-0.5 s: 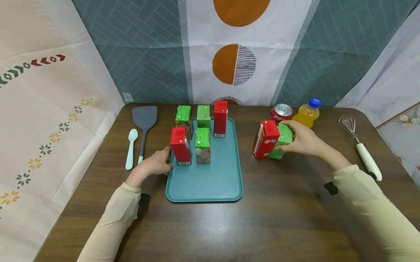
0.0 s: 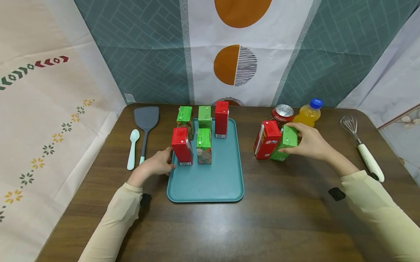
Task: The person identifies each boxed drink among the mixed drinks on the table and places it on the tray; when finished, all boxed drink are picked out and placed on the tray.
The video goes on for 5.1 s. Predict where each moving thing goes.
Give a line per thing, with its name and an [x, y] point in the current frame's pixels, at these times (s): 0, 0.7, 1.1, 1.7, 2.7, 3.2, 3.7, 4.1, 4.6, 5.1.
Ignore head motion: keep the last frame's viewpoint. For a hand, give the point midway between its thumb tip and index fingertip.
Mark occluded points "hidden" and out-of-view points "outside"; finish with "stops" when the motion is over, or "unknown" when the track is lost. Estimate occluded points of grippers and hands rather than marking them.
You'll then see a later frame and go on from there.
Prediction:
green juice carton: [285, 143] [292, 159] [270, 156] [237, 148] [230, 148] [236, 147] stops
red drink carton: [267, 140] [267, 140] [267, 140] [267, 140] [267, 140] [267, 140] [267, 140] [276, 140] [274, 141] [277, 144]
right hand: [282, 139] [289, 157] [268, 154] [233, 146] [222, 143] [246, 138] [267, 128] [263, 131] [264, 132] [267, 137]

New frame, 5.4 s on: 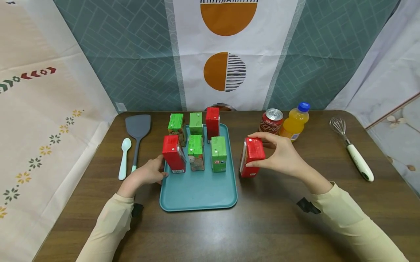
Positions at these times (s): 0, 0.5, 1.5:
red drink carton: [252, 156] [212, 168] hidden
right hand: [247, 150] [204, 162] unknown

